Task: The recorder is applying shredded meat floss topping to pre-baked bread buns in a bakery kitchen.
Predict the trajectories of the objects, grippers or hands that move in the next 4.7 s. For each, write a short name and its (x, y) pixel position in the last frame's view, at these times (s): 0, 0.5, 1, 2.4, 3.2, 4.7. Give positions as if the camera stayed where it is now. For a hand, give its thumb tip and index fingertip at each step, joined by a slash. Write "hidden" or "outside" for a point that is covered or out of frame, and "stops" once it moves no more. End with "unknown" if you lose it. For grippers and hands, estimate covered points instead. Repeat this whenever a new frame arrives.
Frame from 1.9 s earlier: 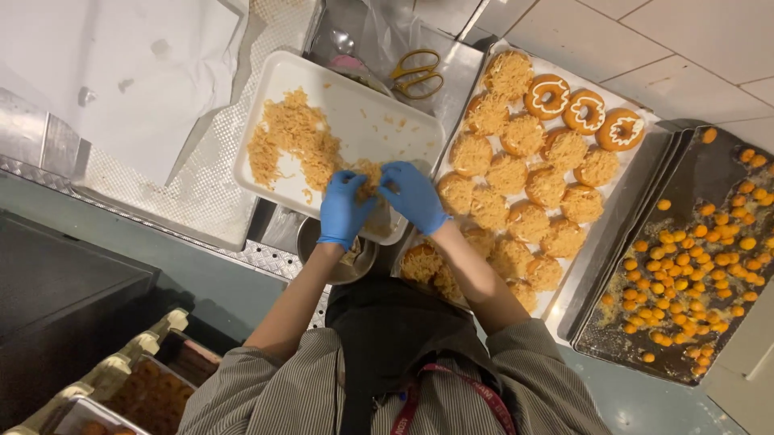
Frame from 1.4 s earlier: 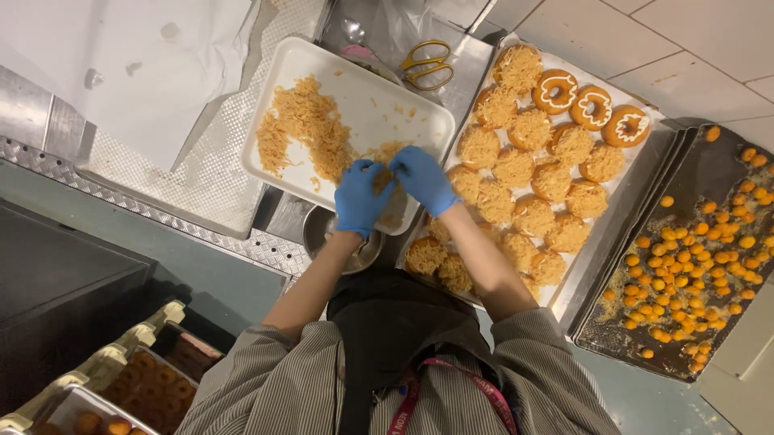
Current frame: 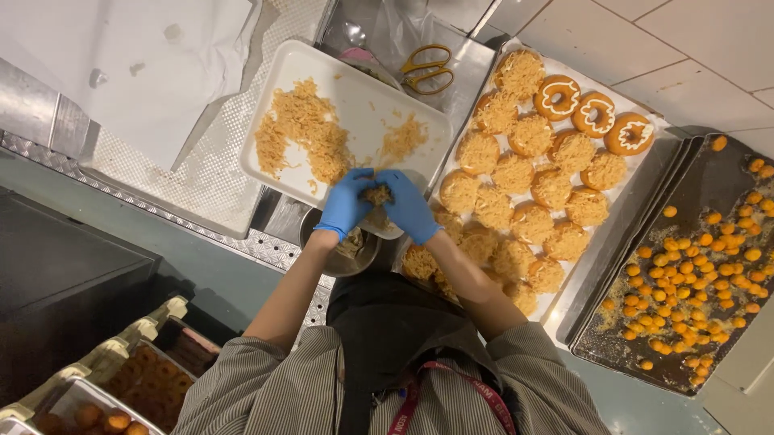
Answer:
clump of meat floss: (377, 195) (508, 154) (573, 108) (564, 95) stops
clump of meat floss: hidden hidden hidden (333, 174) (372, 177) (379, 182)
left hand: (369, 204)/(375, 180) (498, 152)/(513, 137) (565, 97)/(578, 91) (321, 181)/(319, 157) (357, 178)/(355, 168) (347, 200)/(354, 164)
right hand: (385, 201)/(377, 177) (515, 162)/(522, 138) (596, 117)/(606, 94) (351, 191)/(343, 173) (373, 194)/(376, 156) (390, 211)/(387, 169)

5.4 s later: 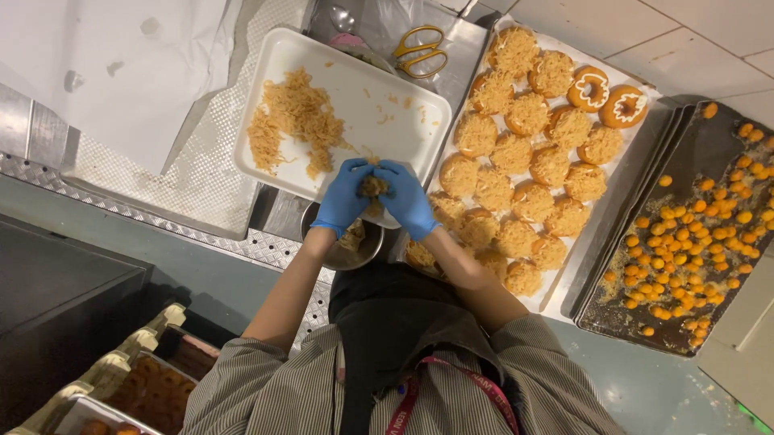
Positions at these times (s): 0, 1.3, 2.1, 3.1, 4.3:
clump of meat floss: (373, 186) (617, 98) (596, 91) stops
clump of meat floss: hidden hidden (377, 157) (361, 196) (350, 203)
left hand: (366, 198)/(371, 167) (603, 102)/(608, 97) (361, 159)/(351, 139) (362, 196)/(359, 167) (339, 187)/(336, 162)
right hand: (382, 199)/(377, 168) (619, 112)/(624, 102) (433, 135)/(430, 113) (378, 199)/(369, 171) (383, 185)/(377, 170)

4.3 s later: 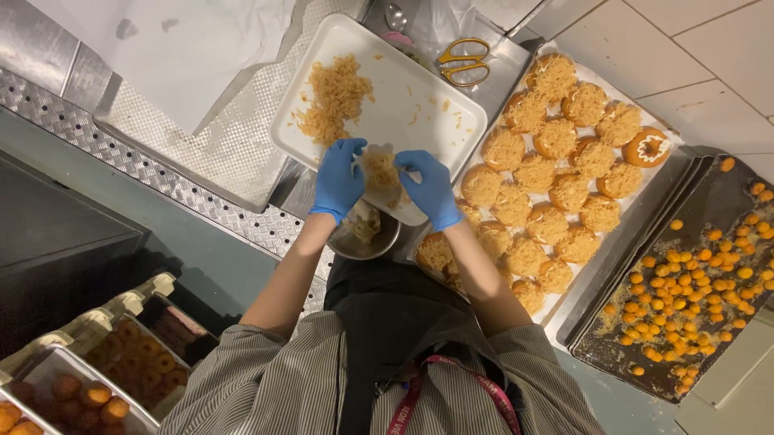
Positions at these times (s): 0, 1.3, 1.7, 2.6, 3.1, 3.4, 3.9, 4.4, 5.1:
clump of meat floss: (380, 172) (668, 141) (662, 145) (645, 205) stops
left hand: (361, 167)/(363, 142) (650, 132)/(662, 125) (634, 144)/(641, 137) (340, 133)/(342, 123) (381, 147)/(381, 141) (469, 233)/(471, 225) (450, 247)/(453, 243) (449, 239)/(448, 236) (352, 145)/(348, 133)
right hand: (403, 172)/(400, 157) (658, 157)/(671, 144) (647, 161)/(656, 148) (490, 195)/(495, 179) (497, 208)/(500, 197) (473, 245)/(480, 231) (464, 260)/(469, 250) (454, 258)/(455, 253) (462, 261)/(463, 251)

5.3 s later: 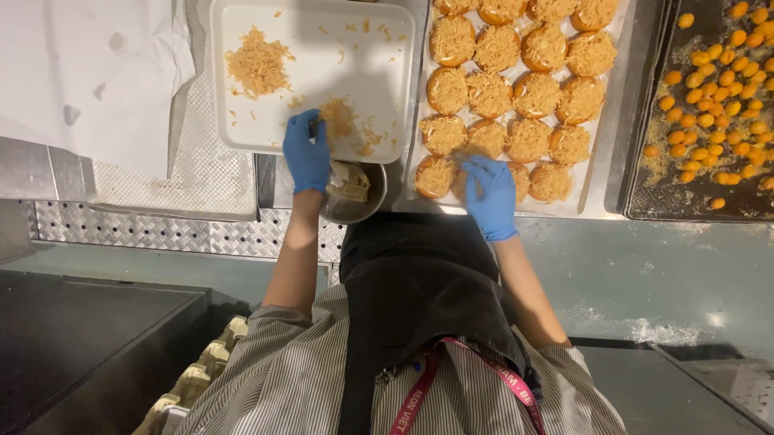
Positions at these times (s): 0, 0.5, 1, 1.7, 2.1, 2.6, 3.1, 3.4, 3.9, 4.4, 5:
white plastic tray: (312, 77) (312, 77) (312, 77) (312, 77) (312, 77) (312, 77) (312, 77) (312, 77) (350, 65) (315, 160) (88, 217)
left hand: (321, 124)/(317, 115) (395, 112)/(393, 105) (473, 157)/(475, 149) (446, 142)/(441, 136) (439, 121)/(440, 115) (429, 127)/(434, 118) (349, 124)/(312, 78) (285, 100)/(268, 88) (238, 164)/(216, 158) (262, 248)/(284, 234) (125, 283)/(134, 262)
right hand: (470, 176)/(464, 165) (561, 167)/(560, 156) (480, 168)/(485, 156) (453, 157)/(457, 139) (460, 122)/(462, 110) (469, 144)/(467, 126) (447, 173)/(444, 161) (430, 154)/(433, 134) (428, 131)/(421, 127) (421, 124)/(411, 130) (443, 88)/(435, 80)

